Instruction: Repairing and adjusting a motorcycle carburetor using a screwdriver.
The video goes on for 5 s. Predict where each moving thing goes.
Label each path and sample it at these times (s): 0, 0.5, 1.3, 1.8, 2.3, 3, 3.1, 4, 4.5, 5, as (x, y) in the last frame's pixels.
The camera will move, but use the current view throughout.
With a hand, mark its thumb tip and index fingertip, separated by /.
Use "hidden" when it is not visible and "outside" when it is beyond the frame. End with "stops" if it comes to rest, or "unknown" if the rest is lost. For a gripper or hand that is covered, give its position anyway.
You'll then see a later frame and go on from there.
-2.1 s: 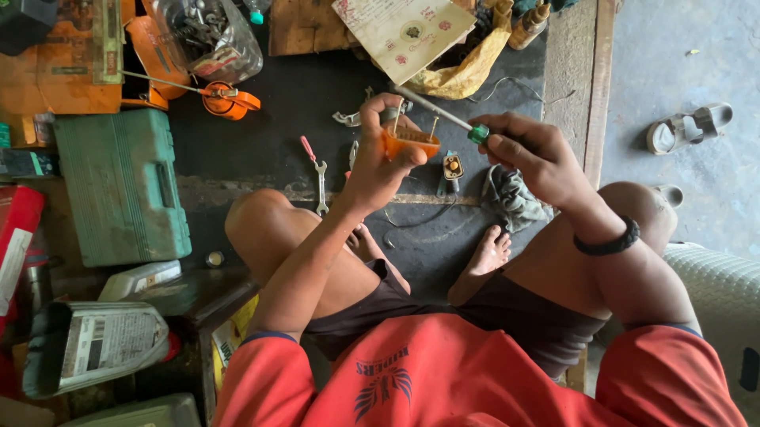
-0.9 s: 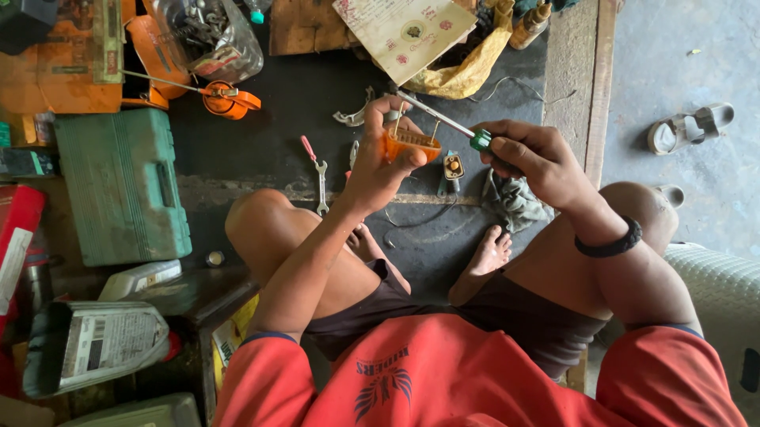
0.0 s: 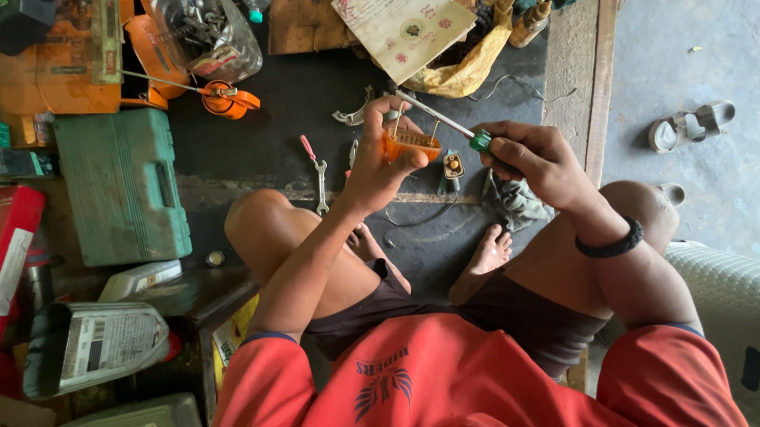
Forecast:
green-handled screwdriver: (477, 140) (483, 141) (536, 184) (564, 201) (550, 206) (560, 218) (554, 218) (605, 134) (632, 126) (587, 171)
orange plastic cover with screws: (411, 145) (413, 144) (458, 174) (471, 193) (468, 196) (502, 183) (496, 181) (484, 163) (465, 147) (439, 171)
left hand: (425, 159)/(405, 106) (425, 163)/(404, 105) (465, 203)/(453, 134) (479, 230)/(475, 170) (469, 238)/(475, 168) (492, 223)/(511, 150) (492, 219)/(508, 154) (499, 188)/(488, 125) (453, 126)/(469, 109) (445, 147)/(447, 138)
right hand: (498, 143)/(475, 135) (501, 148)/(479, 137) (545, 206)/(531, 182) (575, 225)/(567, 194) (557, 231)/(555, 201) (563, 246)/(566, 213) (559, 247)/(557, 217) (611, 161)/(655, 154) (702, 134)/outside (675, 167)/(737, 159)

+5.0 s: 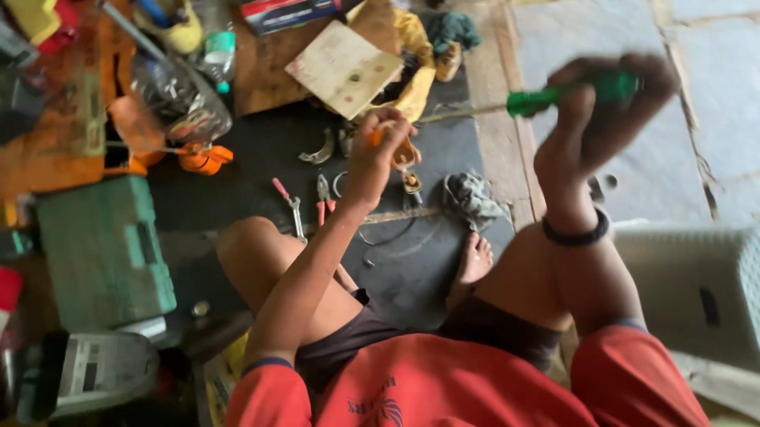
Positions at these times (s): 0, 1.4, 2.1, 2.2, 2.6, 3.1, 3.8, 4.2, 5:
green-handled screwdriver: (514, 106) (492, 110) (477, 137) (478, 140) (477, 139) (471, 143) (460, 149) stops
orange plastic cover with screws: (398, 147) (387, 157) (348, 148) (349, 149) (343, 153) (354, 150) (350, 152) hidden hidden
left hand: (397, 122)/(399, 117) (392, 125)/(398, 134) (369, 122)/(375, 141) (368, 123)/(376, 145) (356, 129)/(364, 123) (343, 126)/(356, 121) (340, 132)/(354, 131) (345, 133)/(360, 136) (344, 135)/(360, 140)
right hand: (580, 85)/(623, 66) (547, 109)/(585, 75) (495, 153)/(493, 122) (490, 152)/(488, 130) (481, 146)/(484, 127) (474, 147)/(481, 129) (462, 157)/(465, 137) (463, 165)/(464, 139) (461, 164)/(463, 141)

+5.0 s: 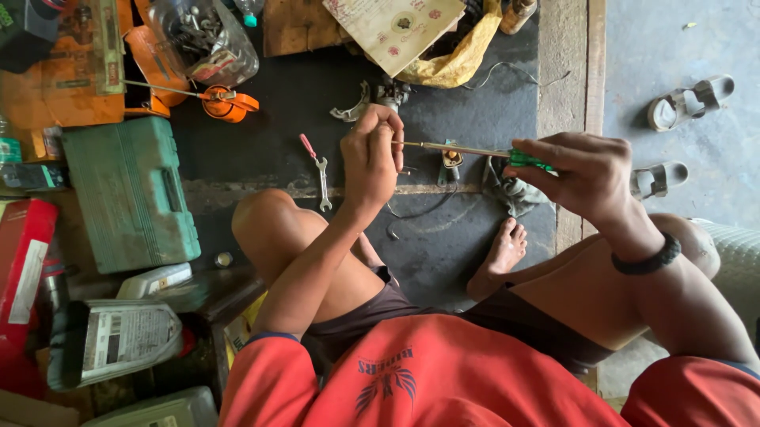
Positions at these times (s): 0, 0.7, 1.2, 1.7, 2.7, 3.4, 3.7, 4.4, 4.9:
green-handled screwdriver: (513, 157) (510, 154) (508, 150) (512, 145) (507, 148) (506, 147) (501, 118) (442, 117) (423, 80)
orange plastic cover with screws: hidden hidden (382, 138) (370, 130) hidden (375, 131) (388, 124) (430, 144) (408, 107)
left hand: (384, 123)/(400, 130) (381, 117)/(396, 126) (379, 113)/(376, 94) (386, 112)/(396, 108) (393, 114)/(401, 130) (391, 118)/(402, 136) (370, 80)/(396, 84) (419, 94)/(443, 101) (378, 67)/(424, 65)
right hand: (510, 169)/(518, 144) (507, 164)/(516, 146) (527, 161)/(507, 135) (520, 158)/(506, 141) (516, 154)/(501, 145) (515, 160)/(508, 139) (511, 132)/(505, 108) (746, 196)/(728, 189) (568, 300)/(599, 284)

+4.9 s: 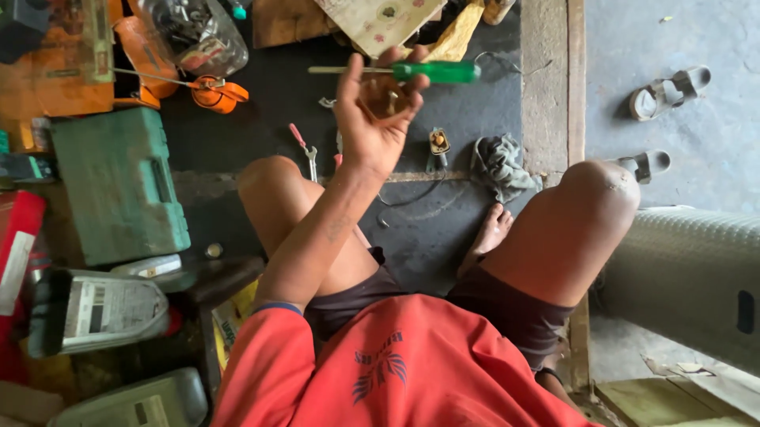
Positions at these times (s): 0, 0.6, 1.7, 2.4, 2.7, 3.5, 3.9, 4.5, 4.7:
green-handled screwdriver: (398, 71) (404, 111) (402, 88) (390, 92) (387, 95) (385, 94) (388, 93) (391, 99) (387, 101)
orange plastic cover with screws: (384, 97) (394, 117) (384, 116) (384, 111) (381, 112) (370, 112) (379, 123) stops
black smartphone: hidden hidden (691, 219) (741, 145) outside hidden hidden hidden hidden
left hand: (354, 59)/(398, 57) (412, 78)/(424, 70) (411, 85)/(420, 83) (409, 78)/(418, 80) (405, 81)/(413, 83) (394, 80)/(409, 89) (379, 76)/(402, 85) (365, 74)/(399, 89) (358, 75)/(393, 89)
right hand: (554, 295)/(584, 279) (559, 296)/(607, 291) (659, 211)/(712, 229) unknown

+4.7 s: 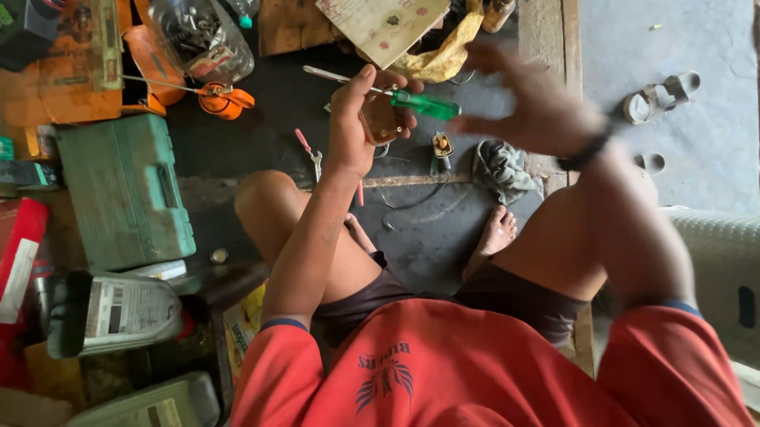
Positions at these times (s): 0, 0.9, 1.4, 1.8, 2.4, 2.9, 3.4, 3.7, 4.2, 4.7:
green-handled screwdriver: (393, 96) (483, 98) (481, 95) (478, 98) (459, 115) (464, 98) (479, 127) (485, 135) stops
orange plastic cover with screws: (382, 120) (344, 106) (348, 109) (347, 110) (351, 111) (351, 114) (360, 112) (365, 113) hidden hidden
left hand: (364, 70)/(399, 85) (337, 68)/(358, 78) (341, 68)/(364, 82) (348, 70)/(366, 84) (346, 66)/(360, 88) (350, 67)/(360, 88) (340, 74)/(375, 93) (354, 89)/(380, 104) (360, 98)/(382, 110) (357, 97)/(379, 111)
right hand: (465, 130)/(475, 52) (538, 95)/(536, 93) (533, 91)/(532, 91) (529, 95)/(531, 91) (494, 137)/(498, 130) (503, 117)/(512, 113) (511, 111)/(485, 121) (506, 127)/(489, 143) (498, 138)/(485, 135) (486, 146)/(484, 120)

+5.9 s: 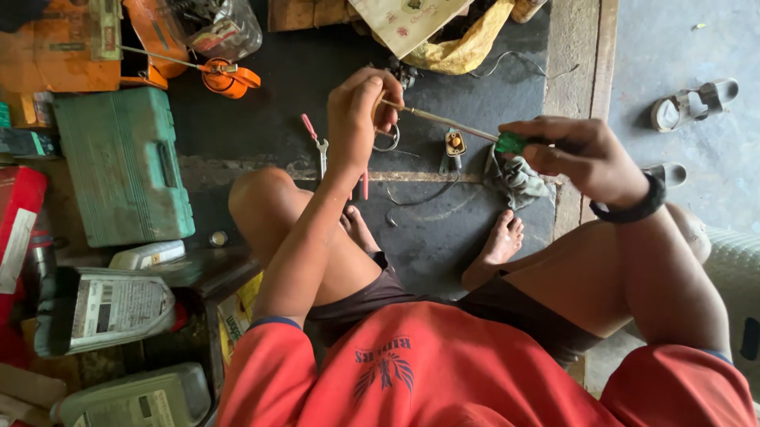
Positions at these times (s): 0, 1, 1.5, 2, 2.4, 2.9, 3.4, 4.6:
green-handled screwdriver: (501, 141) (509, 143) (501, 139) (499, 140) (500, 143) (502, 140) (503, 143) (527, 144)
orange plastic cover with screws: (379, 109) hidden hidden hidden hidden hidden hidden (375, 130)
left hand: (374, 76)/(396, 91) (385, 93)/(405, 108) (382, 92)/(400, 108) (379, 92)/(398, 107) (381, 94)/(400, 109) (383, 95)/(402, 112) (384, 95)/(402, 110) (393, 111)/(411, 123)
right hand: (532, 147)/(508, 129) (529, 140)/(503, 137) (508, 154)/(499, 128) (507, 155)/(495, 133) (515, 149)/(498, 133) (511, 155)/(501, 130) (508, 157)/(500, 131) (543, 154)/(522, 133)

